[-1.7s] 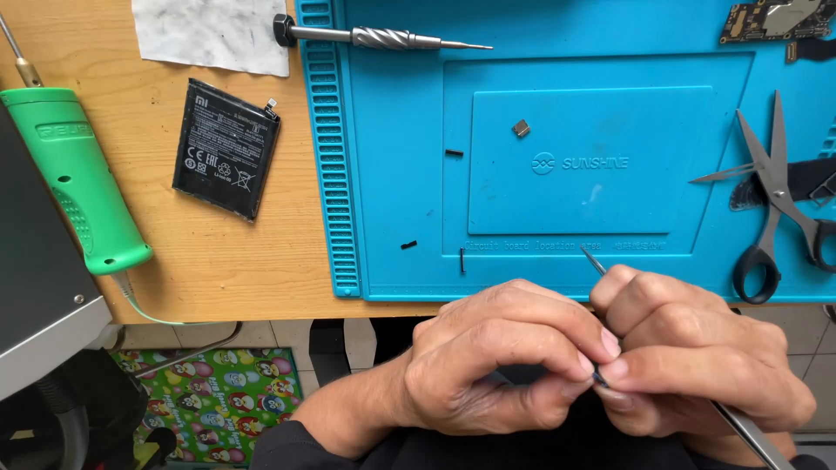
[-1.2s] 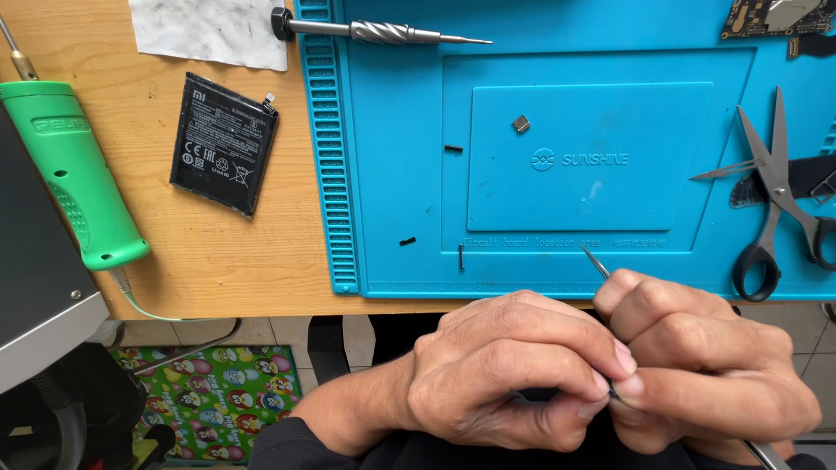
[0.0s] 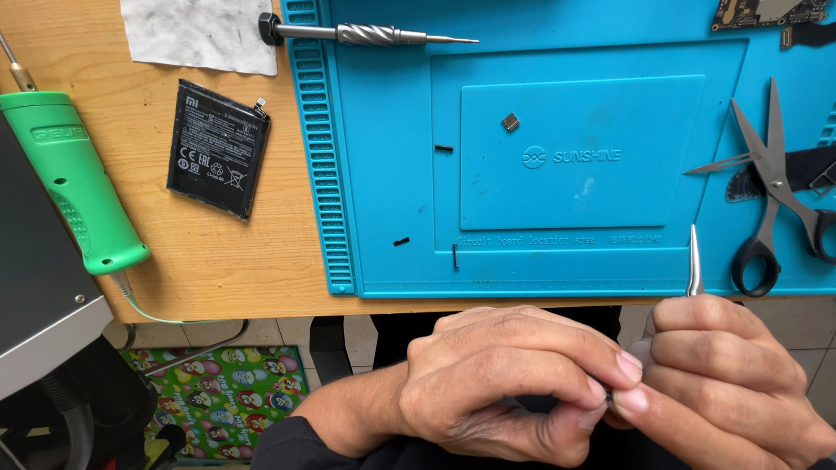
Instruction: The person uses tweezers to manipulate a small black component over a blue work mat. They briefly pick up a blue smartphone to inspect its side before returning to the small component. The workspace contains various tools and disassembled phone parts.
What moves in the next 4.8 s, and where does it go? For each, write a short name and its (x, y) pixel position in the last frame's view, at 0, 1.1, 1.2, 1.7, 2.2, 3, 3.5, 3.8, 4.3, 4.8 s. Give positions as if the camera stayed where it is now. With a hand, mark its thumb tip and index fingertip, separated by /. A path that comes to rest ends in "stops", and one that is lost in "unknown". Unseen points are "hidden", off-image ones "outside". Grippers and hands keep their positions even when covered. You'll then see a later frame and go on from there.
metal tweezers: (695, 286) (697, 295) (697, 296) (702, 299) (715, 307) (708, 302) (708, 303) (707, 305) (704, 306) (687, 294)
tiny blue-black side button: (610, 398) (596, 407) (595, 406) (593, 407) (591, 408) (584, 401) hidden hidden hidden (578, 399)
left hand: (607, 409)/(599, 392) (592, 410)/(589, 398) (591, 416)/(591, 400) (592, 417)/(588, 400) (588, 418)/(584, 401) (584, 401)/(581, 393) (581, 404)/(576, 392) (577, 398)/(575, 390) (574, 388)/(566, 387) (579, 398)/(570, 389)
right hand: (617, 404)/(620, 384) (597, 405)/(598, 405) (597, 400)/(598, 405) (601, 386)/(603, 402) (600, 383)/(624, 403) (590, 377)/(627, 399) (586, 379)/(624, 399) (587, 376)/(623, 398) (585, 370)/(601, 395) (599, 408)/(592, 391)

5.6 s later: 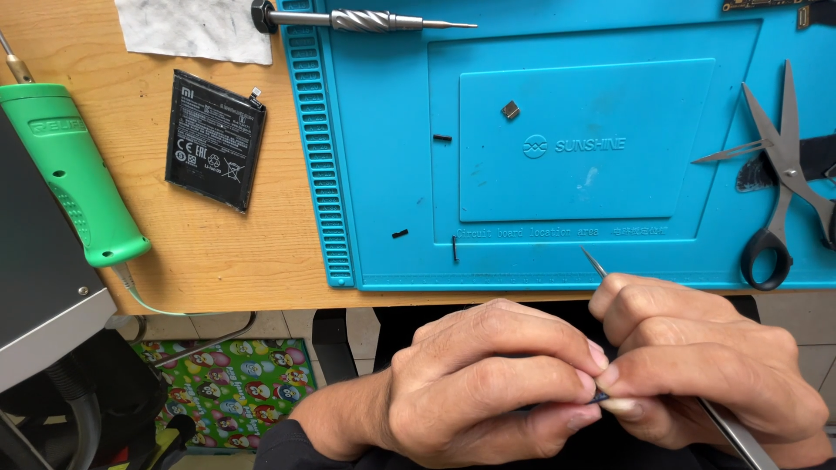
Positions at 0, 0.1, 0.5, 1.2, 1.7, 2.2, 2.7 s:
metal tweezers: (716, 413) (716, 414) (727, 422) (615, 272) (613, 272) (621, 276) (621, 280)

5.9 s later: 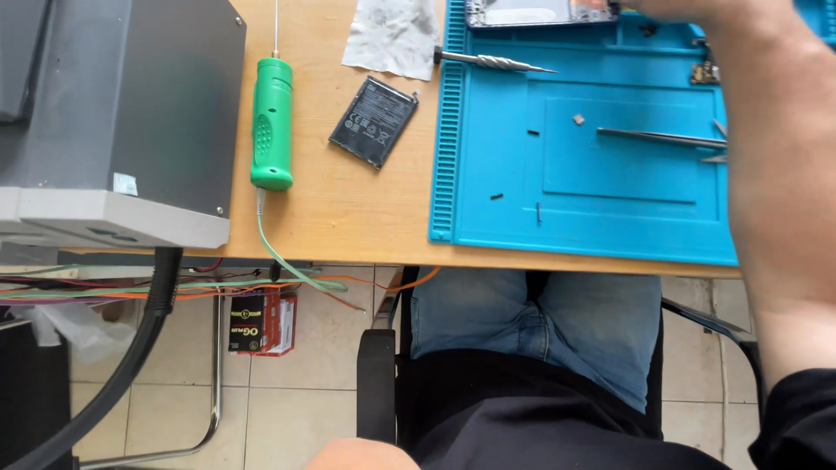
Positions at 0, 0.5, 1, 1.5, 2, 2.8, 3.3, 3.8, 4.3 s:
tiny blue-black side button: hidden hidden (550, 426) hidden hidden hidden (621, 461) hidden hidden
blue smartphone frame: hidden hidden (669, 289) outside outside (653, 466) stops

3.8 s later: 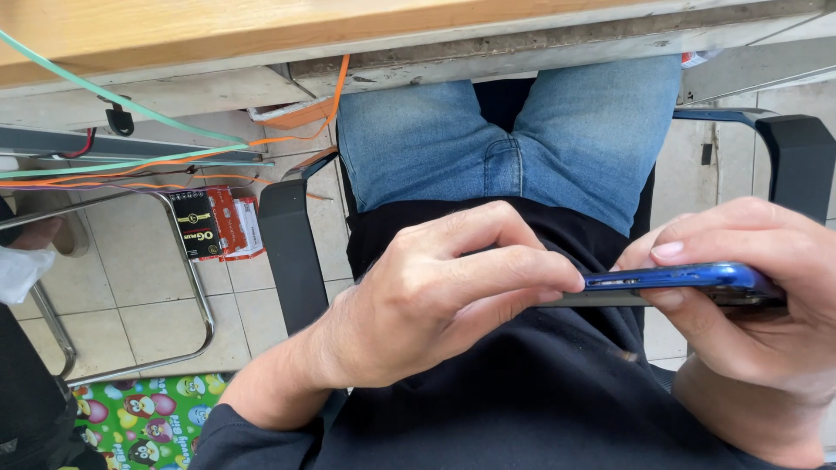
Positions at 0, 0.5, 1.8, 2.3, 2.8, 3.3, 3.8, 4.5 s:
left hand: (554, 288)/(576, 277) (560, 297)/(577, 267) (416, 3)/outside outside outside outside outside outside

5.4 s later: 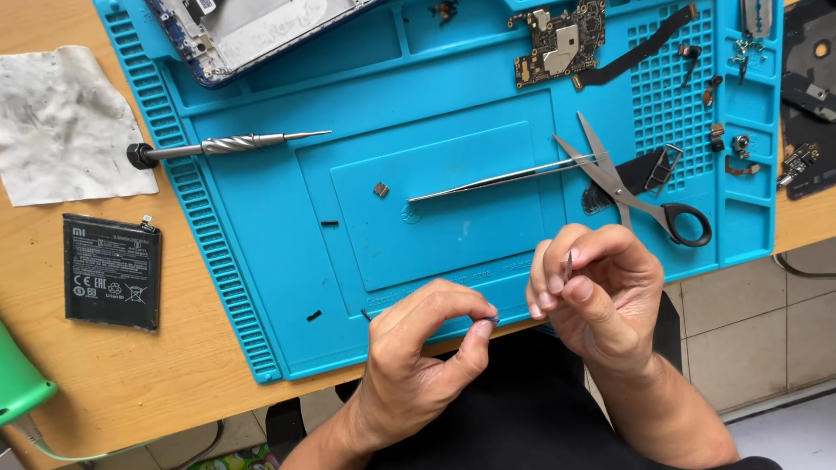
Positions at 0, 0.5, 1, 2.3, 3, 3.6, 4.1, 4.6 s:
tiny blue-black side button: (492, 320) (486, 312) (472, 301) (465, 299) (458, 292) stops
small pointed razor blade piece: (568, 266) (509, 290) (507, 301) (511, 298) (502, 292) (497, 289) stops
left hand: (488, 318)/(488, 318) (479, 307)/(481, 308) (469, 301)/(464, 298) (460, 299)/(459, 300) (452, 293)/(445, 304) stops
right hand: (574, 285)/(571, 267) (523, 298)/(520, 283) (519, 309)/(528, 300) (509, 312)/(532, 303) (497, 305)/(519, 299) (492, 294)/(516, 293) (495, 293)/(514, 290) (501, 294)/(511, 286)

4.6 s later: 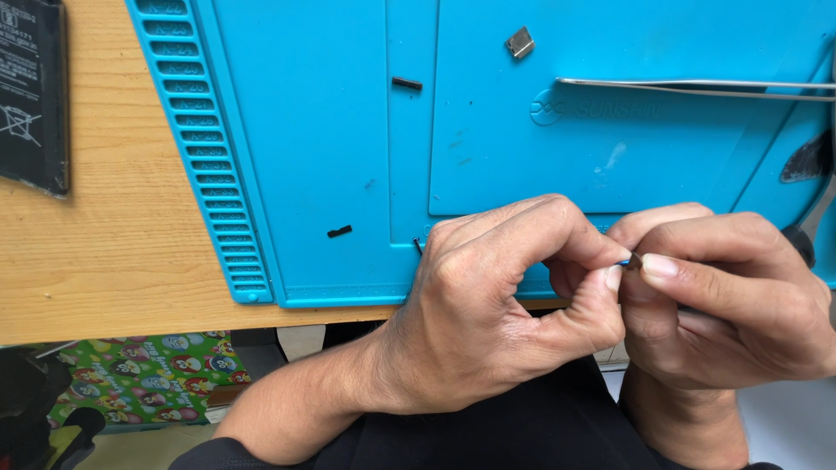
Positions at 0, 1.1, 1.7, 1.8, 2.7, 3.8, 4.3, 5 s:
small pointed razor blade piece: (635, 261) (644, 271) (645, 268) (646, 266) (655, 273) (653, 268) (660, 277) (653, 274)
right hand: (629, 269)/(658, 265) (616, 272)/(667, 276) (620, 280)/(665, 276) (619, 285)/(659, 277) (619, 280)/(671, 285) (606, 297)/(667, 283) (626, 330)/(679, 296) (604, 312)/(666, 297)

